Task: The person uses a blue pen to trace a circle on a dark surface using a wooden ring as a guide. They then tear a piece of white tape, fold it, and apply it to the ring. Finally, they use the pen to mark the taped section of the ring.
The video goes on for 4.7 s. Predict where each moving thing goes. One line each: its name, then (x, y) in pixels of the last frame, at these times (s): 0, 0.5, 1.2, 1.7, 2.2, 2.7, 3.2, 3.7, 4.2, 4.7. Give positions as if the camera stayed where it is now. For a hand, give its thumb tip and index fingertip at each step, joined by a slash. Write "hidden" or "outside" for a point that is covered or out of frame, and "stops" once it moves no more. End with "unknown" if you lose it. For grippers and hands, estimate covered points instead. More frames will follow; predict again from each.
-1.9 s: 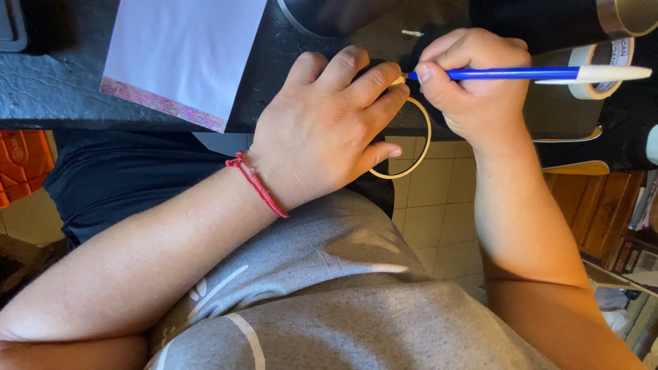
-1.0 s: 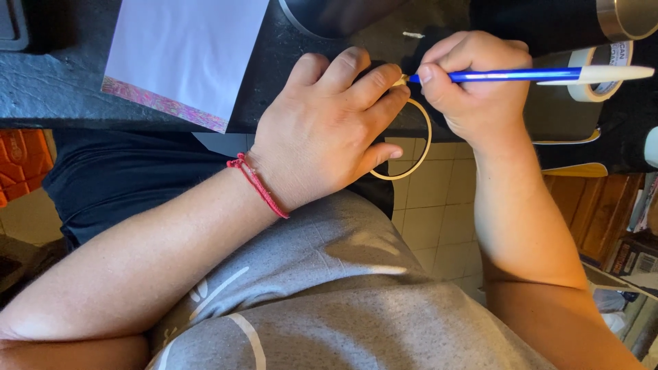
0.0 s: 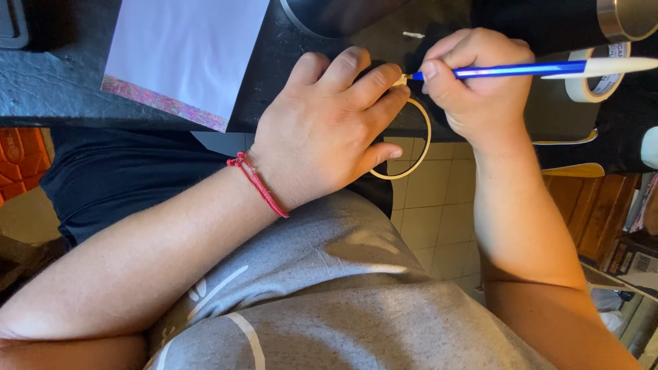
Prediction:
left hand: (400, 157)/(399, 87) (399, 156)/(399, 88) (399, 157)/(402, 85) (399, 157)/(401, 84) (400, 158)/(403, 84) (410, 173)/(418, 85) (410, 167)/(408, 88) stops
right hand: (424, 54)/(441, 78) (422, 55)/(439, 78) (419, 53)/(436, 76) (413, 54)/(436, 75) (436, 51)/(450, 53) (424, 68)/(432, 76) (410, 69)/(426, 79) (412, 68)/(427, 79) (409, 71)/(427, 80) (411, 69)/(424, 84)

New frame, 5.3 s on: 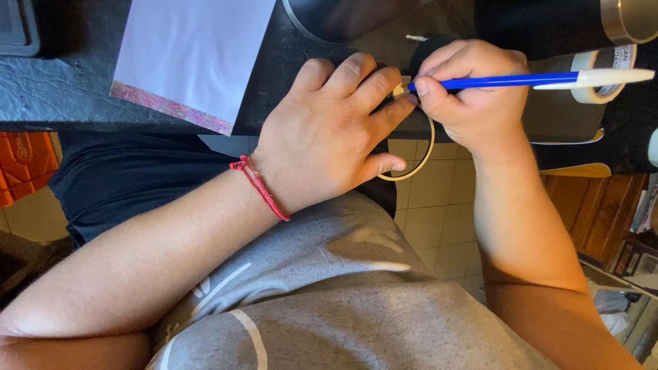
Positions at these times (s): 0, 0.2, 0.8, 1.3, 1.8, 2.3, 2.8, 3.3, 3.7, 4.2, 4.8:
blue pen with white cap: (525, 80) (524, 81) (529, 79) (527, 82) (528, 80) (532, 76) (530, 81) (542, 68) (524, 99) (541, 94) (529, 106)
left hand: (409, 171)/(410, 91) (409, 171)/(411, 92) (406, 171)/(410, 92) (407, 171)/(410, 92) (407, 171)/(410, 92) (405, 172)/(411, 91) (406, 170)/(410, 94) (407, 171)/(415, 96) (407, 181)/(416, 101) (412, 153)/(399, 96) (387, 103)/(385, 106)
right hand: (416, 71)/(429, 84) (416, 72)/(428, 85) (416, 73)/(428, 91) (416, 72)/(430, 87) (418, 71)/(432, 90) (419, 69)/(435, 86) (422, 68)/(437, 87) (434, 65)/(440, 89) (441, 78)/(446, 75) (436, 90)/(442, 93) (428, 91)/(432, 96)

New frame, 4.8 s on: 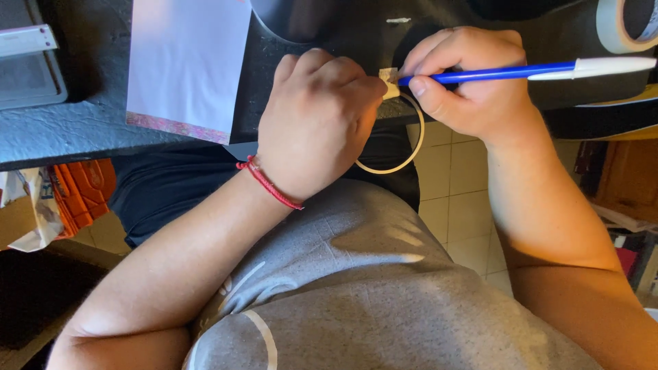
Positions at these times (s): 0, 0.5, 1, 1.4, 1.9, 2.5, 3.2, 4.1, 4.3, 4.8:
blue pen with white cap: (522, 72) (517, 64) (502, 65) (503, 66) (504, 66) (505, 64) (507, 60) (506, 67) (512, 60) (510, 60)
left hand: (372, 93)/(371, 96) (378, 94)/(374, 89) (378, 91)/(360, 97) stops
right hand: (410, 75)/(420, 78) (405, 76)/(421, 83) (395, 73)/(415, 87) (396, 74)/(415, 89) (398, 72)/(416, 87) stops

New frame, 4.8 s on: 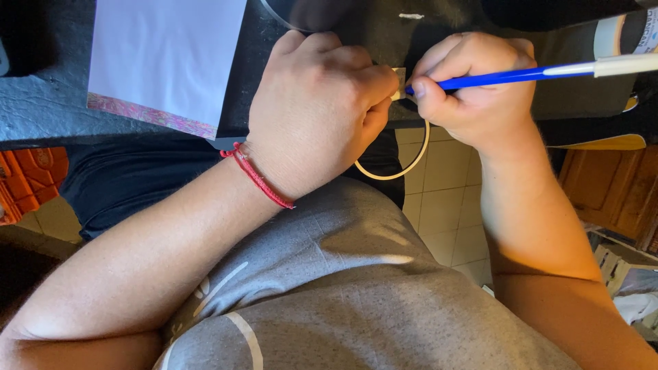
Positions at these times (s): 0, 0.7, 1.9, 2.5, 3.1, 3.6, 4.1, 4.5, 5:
blue pen with white cap: (533, 74) (535, 75) (532, 74) (533, 79) (480, 38) (434, 33) stops
wooden ring with tape tag: (387, 136) (386, 137) (386, 137) (386, 137) (385, 133) (382, 170) (356, 201) (196, 163) outside
left hand: (378, 87)/(366, 101) (378, 86)/(365, 102) (376, 87)/(365, 102) (378, 88)/(365, 102) (387, 87)/(367, 96) (401, 169)/(388, 159) (328, 270)/(319, 245) (55, 267)/(73, 239) unknown
right hand: (411, 71)/(432, 87) (413, 72)/(433, 89) (412, 69)/(434, 87) (414, 73)/(432, 93) (469, 92)/(479, 58) (452, 146)/(421, 133) (370, 203)/(374, 210) (302, 184)/(284, 172) (324, 194)/(310, 185)

